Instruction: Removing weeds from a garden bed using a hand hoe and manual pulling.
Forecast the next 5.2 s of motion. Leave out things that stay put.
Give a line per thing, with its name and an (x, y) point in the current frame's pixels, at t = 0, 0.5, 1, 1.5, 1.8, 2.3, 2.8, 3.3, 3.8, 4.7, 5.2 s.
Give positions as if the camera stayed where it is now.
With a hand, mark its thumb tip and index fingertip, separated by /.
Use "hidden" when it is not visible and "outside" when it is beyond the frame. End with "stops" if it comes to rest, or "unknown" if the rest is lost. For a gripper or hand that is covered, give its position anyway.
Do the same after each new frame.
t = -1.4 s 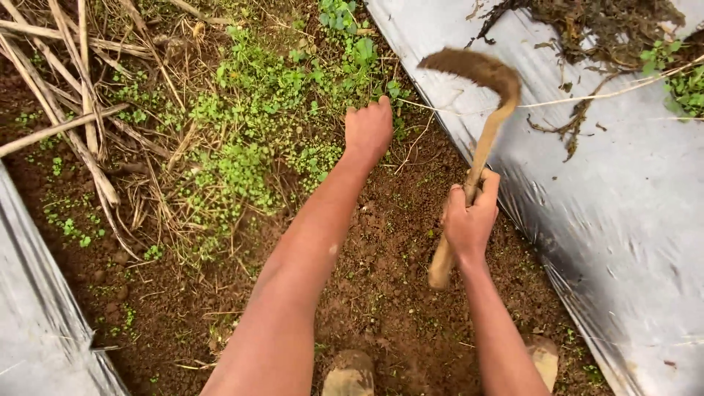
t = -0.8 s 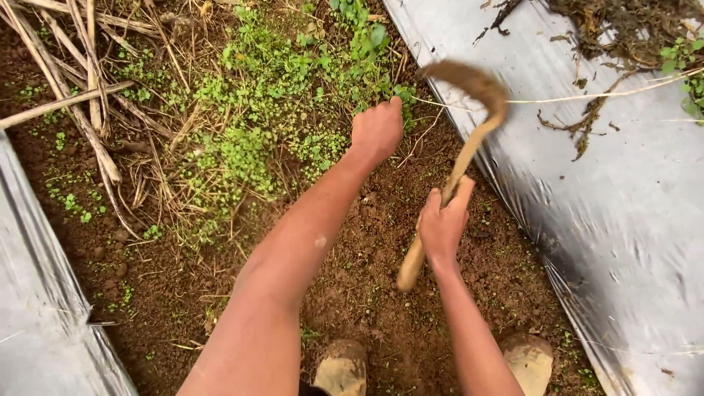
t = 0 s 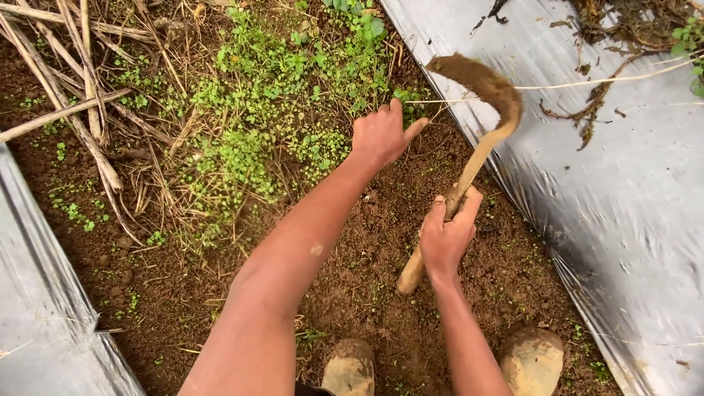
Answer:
hand hoe with curved blade and wooden handle: (473, 165) (457, 178) (447, 190) (445, 194) (460, 162) (446, 165) (438, 181) (432, 190) (426, 206) (401, 230) (451, 204)
small clump of green weeds: (407, 102) (405, 107) (394, 116) (387, 127) (379, 127) (378, 128) (375, 132) (371, 139) (368, 151) (250, 386) (250, 386)
left hand: (424, 122)/(394, 111) (397, 120)/(391, 118) (383, 126)/(382, 119) (375, 138)/(372, 130) (381, 139)/(368, 122) (368, 138)/(368, 127) (369, 139)/(367, 132) (367, 141)/(361, 139) (367, 148)/(357, 149) (363, 167)/(384, 124) (368, 171)/(377, 157)
right hand: (441, 201)/(445, 189) (431, 211)/(438, 196) (424, 219)/(432, 202) (423, 228)/(429, 209) (434, 194)/(439, 179) (428, 194)/(431, 179) (426, 209)/(428, 191) (419, 217)/(421, 200) (411, 233)/(415, 215) (385, 253)/(389, 233) (424, 234)/(434, 211)

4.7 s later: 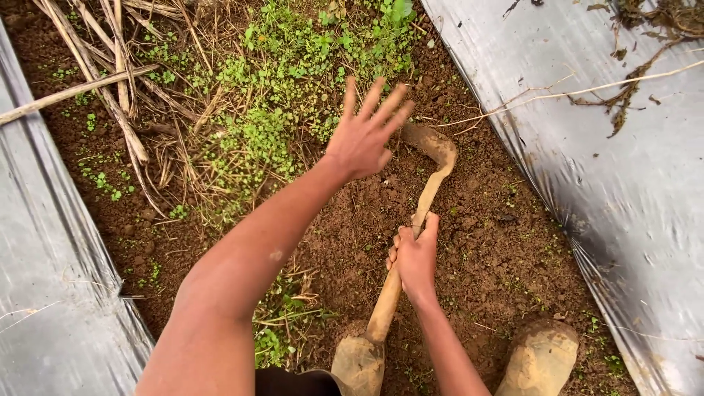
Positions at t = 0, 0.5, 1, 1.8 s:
hand hoe with curved blade and wooden handle: (421, 211) (474, 185) (473, 177) (473, 177)
left hand: (387, 146)/(410, 103) (391, 151)/(399, 138) (405, 145)/(400, 112) (400, 125)/(398, 116)
right hand: (405, 232)/(409, 213) (446, 214)/(457, 192) (522, 215)/(548, 188) (451, 204)/(477, 200)

